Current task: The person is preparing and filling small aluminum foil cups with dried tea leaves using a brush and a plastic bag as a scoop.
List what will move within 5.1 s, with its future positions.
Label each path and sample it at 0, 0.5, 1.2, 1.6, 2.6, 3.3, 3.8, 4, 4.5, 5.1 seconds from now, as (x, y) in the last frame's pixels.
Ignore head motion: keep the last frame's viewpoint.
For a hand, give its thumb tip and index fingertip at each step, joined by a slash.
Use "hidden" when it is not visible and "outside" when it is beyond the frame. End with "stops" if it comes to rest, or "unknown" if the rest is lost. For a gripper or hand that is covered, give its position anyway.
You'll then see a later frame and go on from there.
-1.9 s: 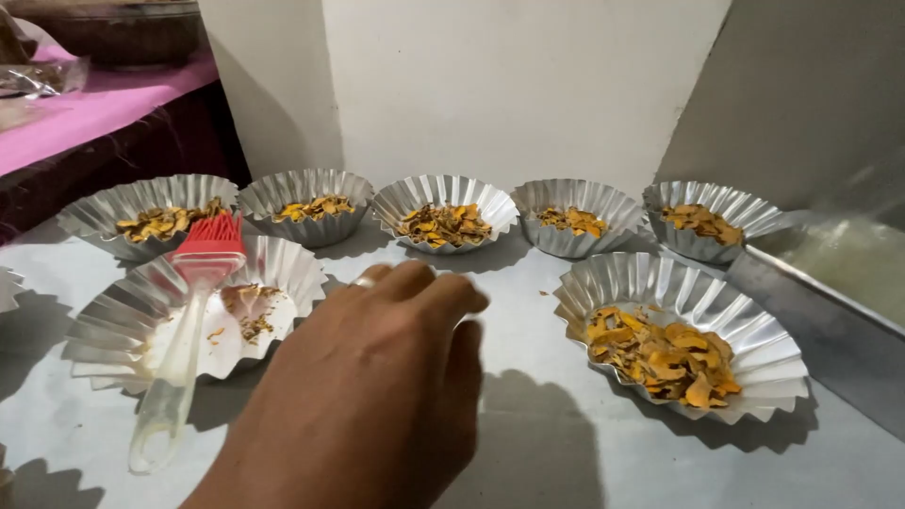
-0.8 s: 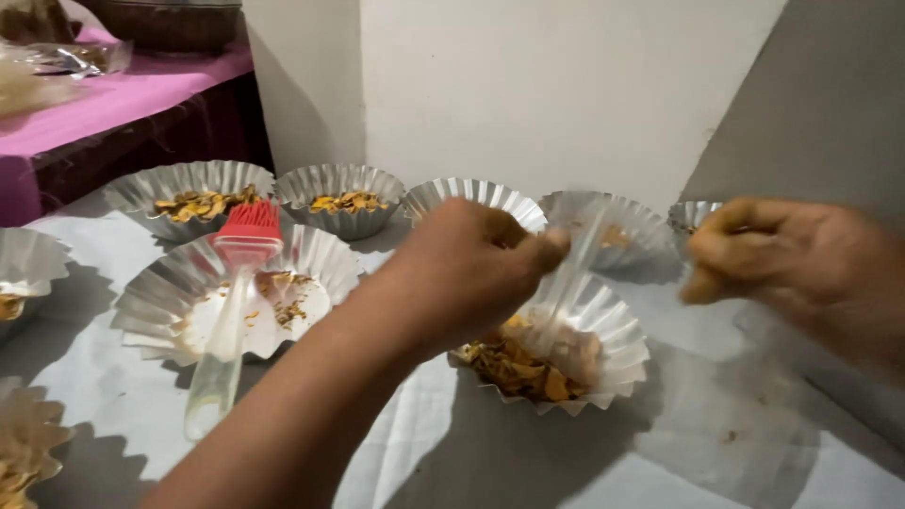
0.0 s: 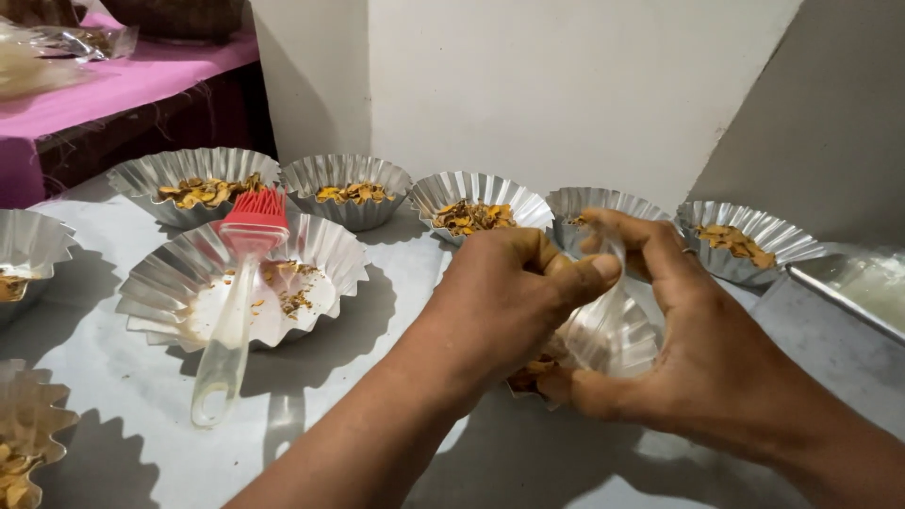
clear plastic bag: (601, 311) (620, 300) (611, 302) (623, 295) (641, 295) (626, 309) (609, 314) (597, 313) (596, 308) (613, 288)
bunch of dried orange-brown slices: (534, 370) (534, 370) (534, 370) (534, 370) (582, 364) (543, 343) (557, 347) (565, 329) (574, 328) (602, 294)
left hand: (614, 259)/(551, 290) (609, 260)/(572, 277) (543, 313)/(618, 257) (490, 296)/(529, 285) (541, 385)/(510, 344) (547, 291)/(520, 304) (556, 289)/(548, 289) (537, 267)/(549, 288) (552, 268)/(575, 231) (560, 255)/(557, 232)
right hand: (554, 386)/(587, 222) (574, 364)/(607, 192) (565, 381)/(588, 199) (562, 351)/(584, 221) (603, 351)/(603, 221) (600, 376)/(590, 239) (592, 375)/(586, 230) (560, 370)/(585, 232) (550, 350)/(585, 229) (562, 343)/(610, 200)

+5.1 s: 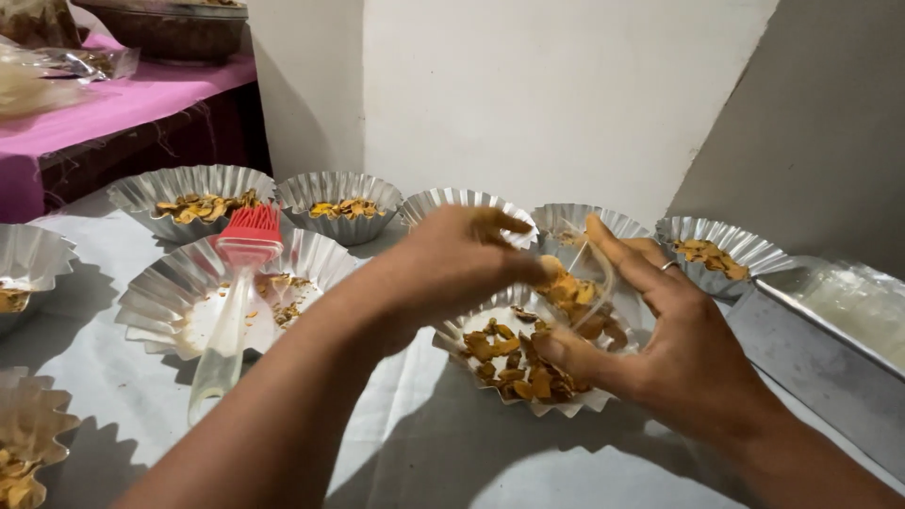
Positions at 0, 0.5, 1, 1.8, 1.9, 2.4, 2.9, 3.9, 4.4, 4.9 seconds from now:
clear plastic bag: (594, 300) (630, 286) (640, 290) (607, 317) (607, 317) (606, 318) (602, 320) (618, 305) stops
bunch of dried orange-brown slices: (577, 304) (633, 301) (646, 313) (616, 341) (615, 341) (609, 338) (608, 340) (628, 324) (634, 326) (636, 328)
left hand: (543, 269)/(541, 247) (539, 276)/(549, 273) (535, 377)/(516, 362) (557, 293)/(548, 280) (567, 293)/(543, 264) (548, 294)/(575, 290) (602, 253)/(597, 323) (527, 314)/(522, 304) (527, 377)/(515, 353) (488, 334)/(497, 341)
right hand: (545, 352)/(591, 217) (589, 325)/(622, 209) (592, 329)/(619, 216) (553, 377)/(581, 235) (551, 378)/(581, 235) (540, 368)/(580, 241) (525, 365)/(550, 263) (564, 345)/(602, 226) (572, 351)/(596, 229) (573, 355)/(597, 230)

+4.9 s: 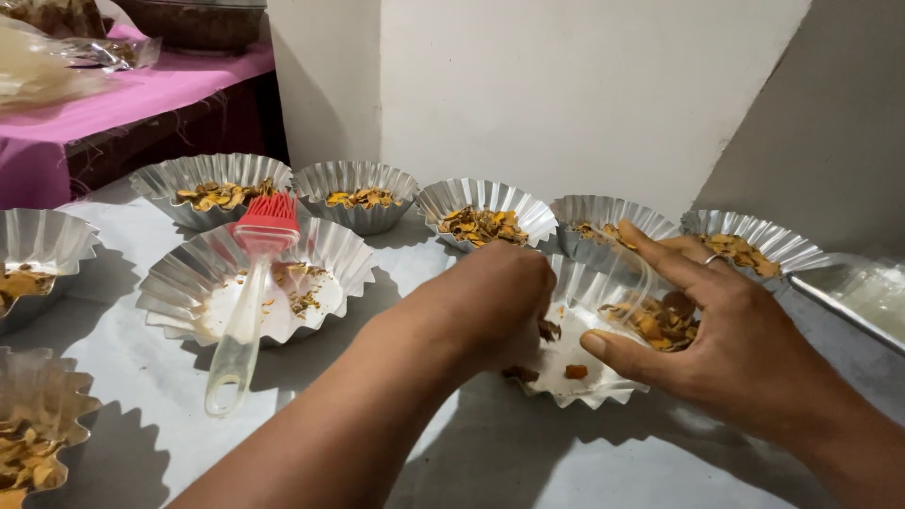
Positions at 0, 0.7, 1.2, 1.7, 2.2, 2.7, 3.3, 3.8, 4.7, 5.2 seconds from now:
clear plastic bag: (648, 300) (631, 316) (621, 320) (621, 320) (616, 320) (608, 319) (658, 281) (650, 289) (635, 307) (634, 306)
bunch of dried orange-brown slices: (660, 322) (645, 336) (634, 337) (635, 337) (627, 335) (618, 329) (670, 299) (661, 310) (646, 327) (644, 326)
left hand: (503, 326)/(513, 334) (586, 260)/(563, 296) (548, 295)/(548, 314) (592, 246)/(564, 301) (603, 267)/(589, 314) (590, 270)/(583, 316) (553, 350)/(553, 310) (551, 357)/(519, 337) (501, 363)/(505, 350) (505, 271)/(496, 294)
right hand: (592, 349)/(619, 222) (566, 377)/(597, 236) (563, 377)/(568, 244) (561, 374)/(580, 281) (551, 372)/(565, 260) (548, 365)/(562, 268) (606, 314)/(634, 207) (595, 331)/(627, 208) (583, 363)/(589, 229) (580, 358)/(593, 226)

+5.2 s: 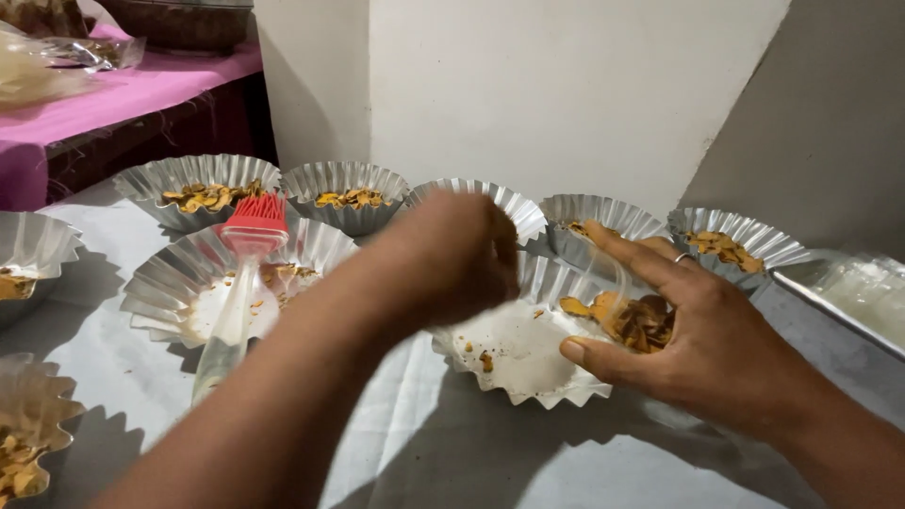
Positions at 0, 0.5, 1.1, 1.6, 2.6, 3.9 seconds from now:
clear plastic bag: (622, 301) (614, 309) (612, 302) (618, 297) (609, 306) (664, 306)
bunch of dried orange-brown slices: (632, 321) (626, 326) (623, 320) (629, 319) (620, 323) (664, 309)
left hand: (496, 268)/(487, 291) (578, 263)/(595, 243) (544, 242)/(557, 227) (577, 198)/(592, 294) (482, 345)/(483, 343) (607, 258)/(598, 283)
right hand: (570, 353)/(582, 224) (553, 363)/(575, 243) (555, 349)/(589, 217) (556, 346)/(593, 213) (553, 357)/(581, 221) (664, 203)/(642, 161)

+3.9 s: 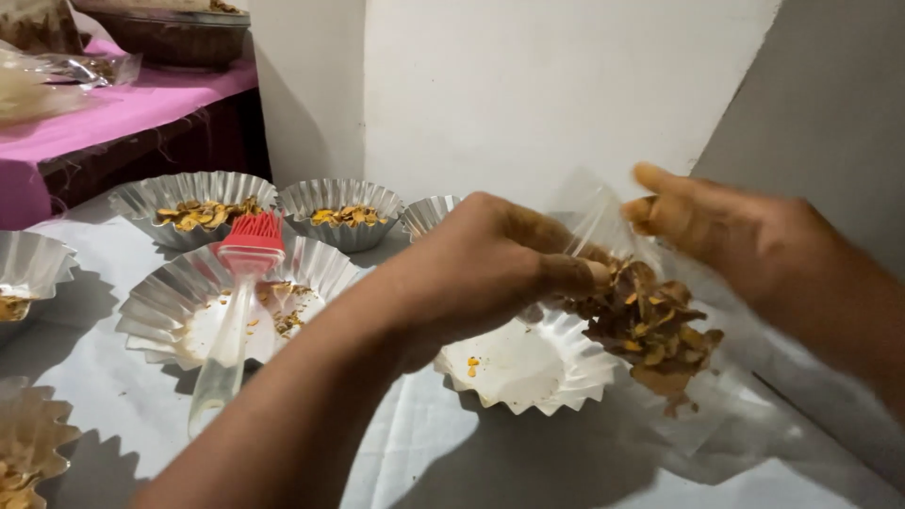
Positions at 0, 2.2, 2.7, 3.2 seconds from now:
large fluted aluminum cup: (523, 353) (523, 353) (523, 353) (514, 336)
right hand: (647, 226)/(626, 184) (575, 294)/(543, 266) (591, 288)/(569, 269) (596, 325)/(576, 300)

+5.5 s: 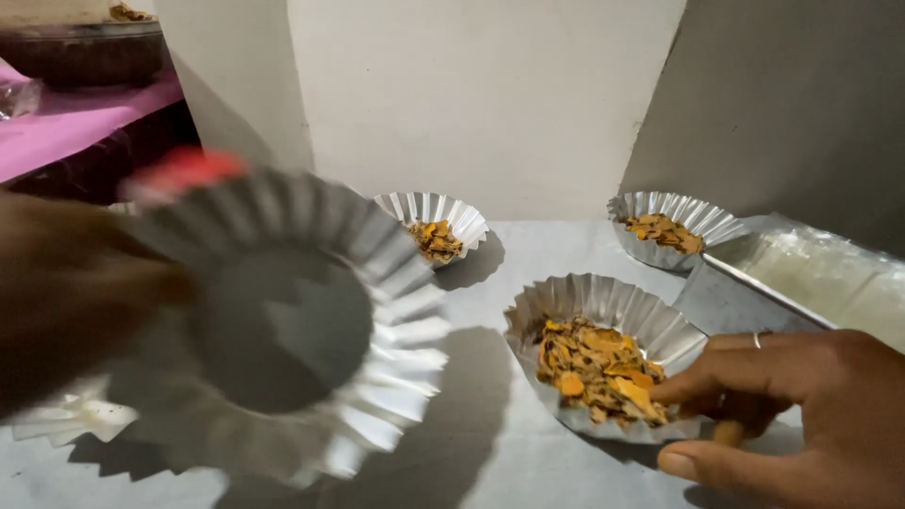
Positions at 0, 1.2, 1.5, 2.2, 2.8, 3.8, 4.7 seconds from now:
large fluted aluminum cup: (283, 328) (378, 380) (340, 279) (590, 310) (595, 390) stops
red silicone brush with clear handle: (177, 181) (367, 365) (312, 212) (400, 173) (328, 185) (274, 246) (175, 217)
small fluted aluminum cup of dried slices: (605, 359) (595, 350) (538, 380) (411, 374) stops
left hand: (218, 298)/(238, 313) (350, 495)/(357, 459) (313, 380)/(313, 373) (425, 299)/(436, 262) (264, 199)/(318, 174) (382, 268)/(359, 333) (341, 203)/(372, 278)
right hand: (667, 457)/(655, 398) (691, 400)/(668, 396) (634, 431)/(623, 418) (701, 379)/(686, 338) (713, 361)/(682, 306) (456, 358)/(460, 334) (468, 284)/(464, 301)

